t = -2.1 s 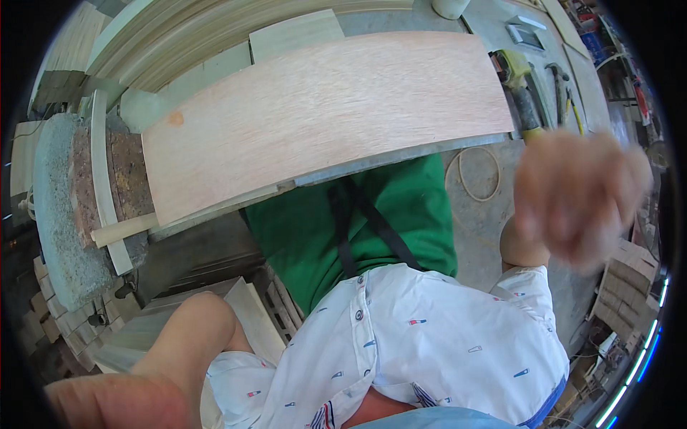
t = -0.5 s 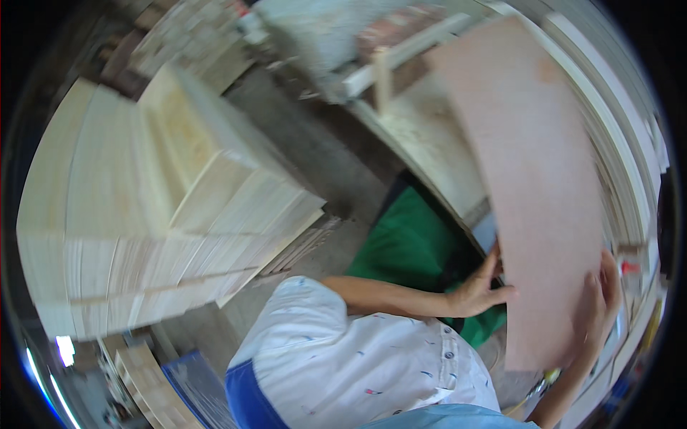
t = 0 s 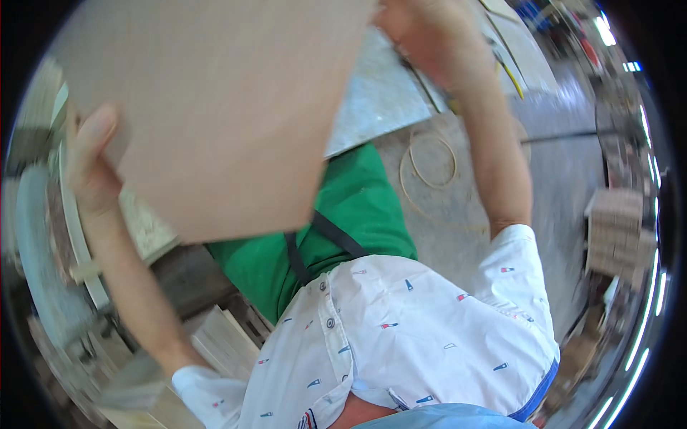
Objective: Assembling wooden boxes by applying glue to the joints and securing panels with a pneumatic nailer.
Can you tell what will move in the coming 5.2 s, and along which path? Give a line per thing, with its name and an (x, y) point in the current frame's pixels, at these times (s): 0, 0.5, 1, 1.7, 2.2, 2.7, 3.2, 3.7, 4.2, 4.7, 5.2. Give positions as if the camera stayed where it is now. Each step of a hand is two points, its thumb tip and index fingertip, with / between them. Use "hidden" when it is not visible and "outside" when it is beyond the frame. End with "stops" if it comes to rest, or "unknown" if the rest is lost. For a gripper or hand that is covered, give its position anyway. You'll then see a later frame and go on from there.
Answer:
thin pinkish plywood panel: (220, 91) (277, 125) (277, 126) (268, 110) (275, 102) (278, 103) (282, 102) (292, 94) (302, 90) (270, 103) (273, 101)
yellow-green pneumatic nailer: (451, 62) (451, 62) (451, 62) (451, 62) (451, 62) (451, 62) (451, 62) (451, 62) (443, 63) (504, 85) (512, 111)
left hand: (102, 115)/(110, 68) (162, 160)/(196, 125) (147, 154)/(138, 122) (114, 245)/(101, 239) (114, 246)/(102, 241) (116, 248)/(106, 243) (118, 247)/(108, 241) (396, 113)/(406, 84) (401, 113)/(409, 91) (404, 111)/(412, 91) (403, 113)/(414, 94)
right hand: outside (302, 206)/(288, 185) (457, 110)/(445, 113) (428, 79)/(424, 86) (422, 84)/(423, 89) (423, 85)/(425, 88) (426, 85)/(427, 89) (412, 81)/(412, 88) (436, 78)/(450, 60) (494, 74)/(496, 76) (493, 118)/(494, 109)

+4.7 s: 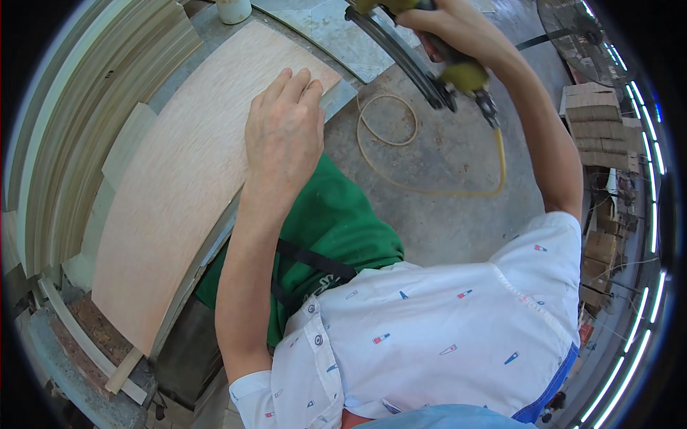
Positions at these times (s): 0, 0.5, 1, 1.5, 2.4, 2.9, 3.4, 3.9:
thin pinkish plywood panel: (182, 172) (186, 165) (183, 167) (187, 170) (141, 279) (151, 286) (154, 293) (158, 293)
yellow-green pneumatic nailer: (419, 32) (427, 78) (421, 68) (376, 31) (129, 234) (134, 412) (138, 415) (140, 415)
left hand: (321, 107)/(320, 82) (321, 109)/(325, 83) (318, 107)/(322, 81) (320, 110)/(326, 84) (160, 306)/(139, 302) (156, 336)/(138, 328) stops
right hand: (407, 21)/(413, 20) (416, 82)/(417, 67) (418, 71)/(420, 60) (372, 23)/(385, 25) (206, 129)/(215, 88) (137, 352)/(123, 323) (139, 363)/(130, 342) (139, 371)/(125, 344)

